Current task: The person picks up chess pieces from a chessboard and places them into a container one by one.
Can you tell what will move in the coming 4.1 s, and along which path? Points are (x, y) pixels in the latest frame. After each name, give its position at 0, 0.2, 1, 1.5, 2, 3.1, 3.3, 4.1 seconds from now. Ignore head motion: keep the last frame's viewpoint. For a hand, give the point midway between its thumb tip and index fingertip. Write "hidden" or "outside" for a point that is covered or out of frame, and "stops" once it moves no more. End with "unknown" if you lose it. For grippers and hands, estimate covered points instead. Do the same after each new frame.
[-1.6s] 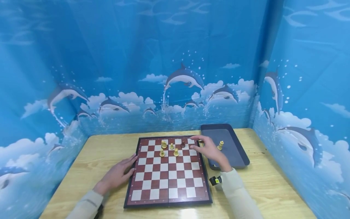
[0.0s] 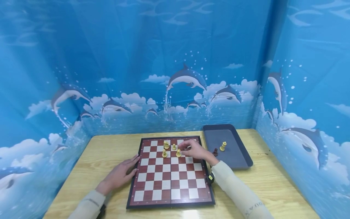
cream chess bishop: (178, 153) (178, 153) (179, 154) (179, 155) (186, 152) (204, 142) (208, 141) (221, 139)
right hand: (178, 150) (177, 151) (177, 154) (178, 155) (184, 153) (202, 142) (206, 141) (219, 138)

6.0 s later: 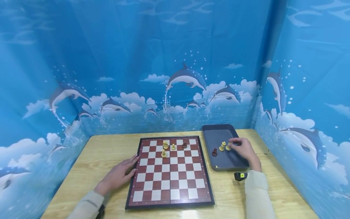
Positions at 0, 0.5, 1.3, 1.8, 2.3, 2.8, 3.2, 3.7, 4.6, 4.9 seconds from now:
right hand: (229, 143) (228, 142) (218, 137) (205, 139) (197, 140) (190, 139) (188, 141) (185, 142) (183, 144) (183, 144)

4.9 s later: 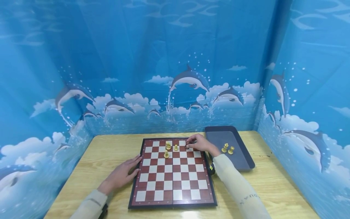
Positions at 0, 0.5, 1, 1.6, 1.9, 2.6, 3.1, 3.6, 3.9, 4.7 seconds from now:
dark brown chess piece: (187, 145) (188, 142) (190, 141) (199, 142) (204, 141) (216, 139) (224, 142) (227, 147) (226, 149) (227, 153)
right hand: (186, 145) (186, 141) (189, 140) (197, 141) (201, 140) (214, 139) (222, 141) (225, 147) (226, 149) (226, 152)

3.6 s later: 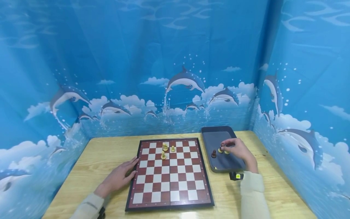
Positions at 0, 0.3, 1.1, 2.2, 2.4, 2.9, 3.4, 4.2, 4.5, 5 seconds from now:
dark brown chess piece: (223, 147) (222, 148) (223, 153) stops
right hand: (222, 147) (222, 148) (222, 152) (214, 145) (210, 145) (203, 145) (195, 147) (176, 150) (170, 151) (165, 151)

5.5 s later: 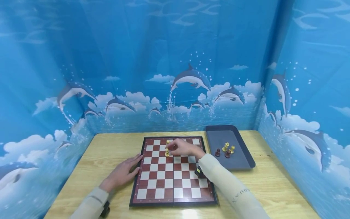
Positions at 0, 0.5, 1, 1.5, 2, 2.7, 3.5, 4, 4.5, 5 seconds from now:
cream chess piece: (167, 153) (167, 154) (167, 152) (169, 149) (178, 145) (196, 143) (214, 139) (217, 141) (217, 143) (217, 144)
right hand: (167, 151) (166, 153) (166, 150) (169, 147) (176, 145) (196, 141) (214, 138) (216, 139) (216, 141) (217, 142)

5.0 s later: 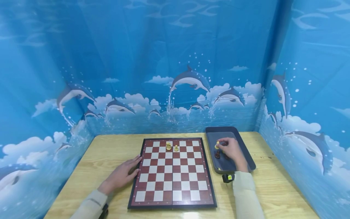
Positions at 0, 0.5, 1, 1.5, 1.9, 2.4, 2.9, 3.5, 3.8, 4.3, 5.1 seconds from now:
right hand: (217, 144) (216, 142) (213, 137) (206, 139) (197, 142) (183, 143) (177, 143) (174, 146) (174, 147) (174, 148) (176, 144)

